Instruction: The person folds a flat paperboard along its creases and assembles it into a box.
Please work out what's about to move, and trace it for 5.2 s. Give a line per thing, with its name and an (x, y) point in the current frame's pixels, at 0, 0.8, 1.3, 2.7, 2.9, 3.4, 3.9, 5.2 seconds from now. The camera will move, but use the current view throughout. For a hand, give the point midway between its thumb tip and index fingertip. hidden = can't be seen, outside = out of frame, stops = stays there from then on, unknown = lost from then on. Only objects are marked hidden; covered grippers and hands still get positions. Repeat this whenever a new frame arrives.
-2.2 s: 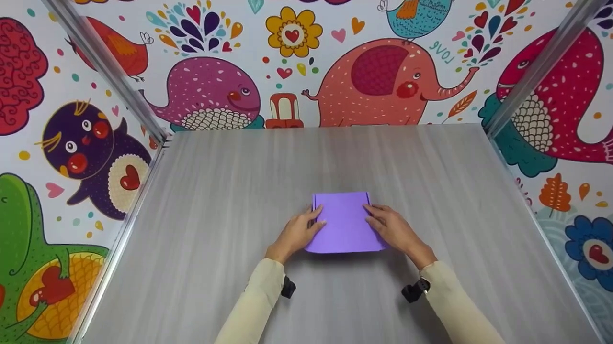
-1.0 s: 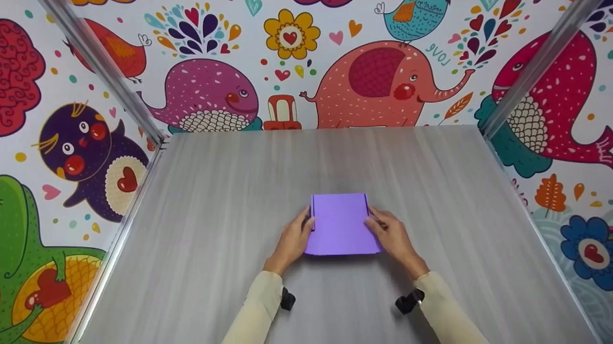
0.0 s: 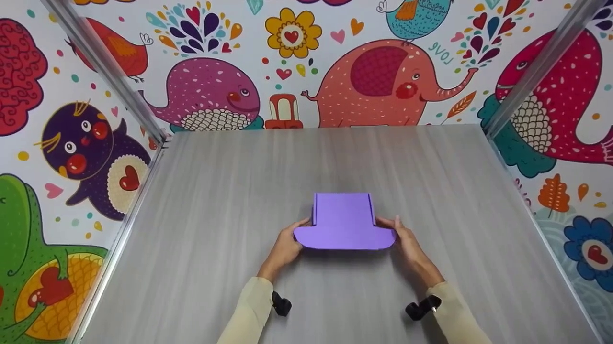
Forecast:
purple paperboard box: (344, 222) (341, 211) stops
left hand: (308, 231) (313, 217) (317, 216) (301, 206) (307, 205) (313, 213) stops
right hand: (387, 221) (371, 218) (370, 214) (388, 206) (385, 206) (380, 209) (377, 215) (374, 219)

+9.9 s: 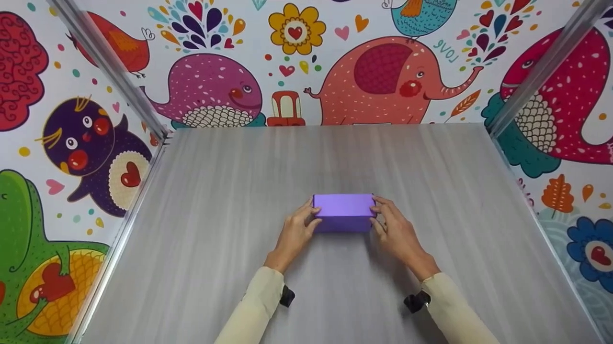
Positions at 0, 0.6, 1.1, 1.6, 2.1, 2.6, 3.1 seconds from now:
left hand: (320, 219) (308, 200) (320, 211) (319, 209) (318, 205) (318, 222) (318, 229)
right hand: (370, 219) (375, 201) (371, 208) (370, 207) (371, 210) (371, 225) (370, 232)

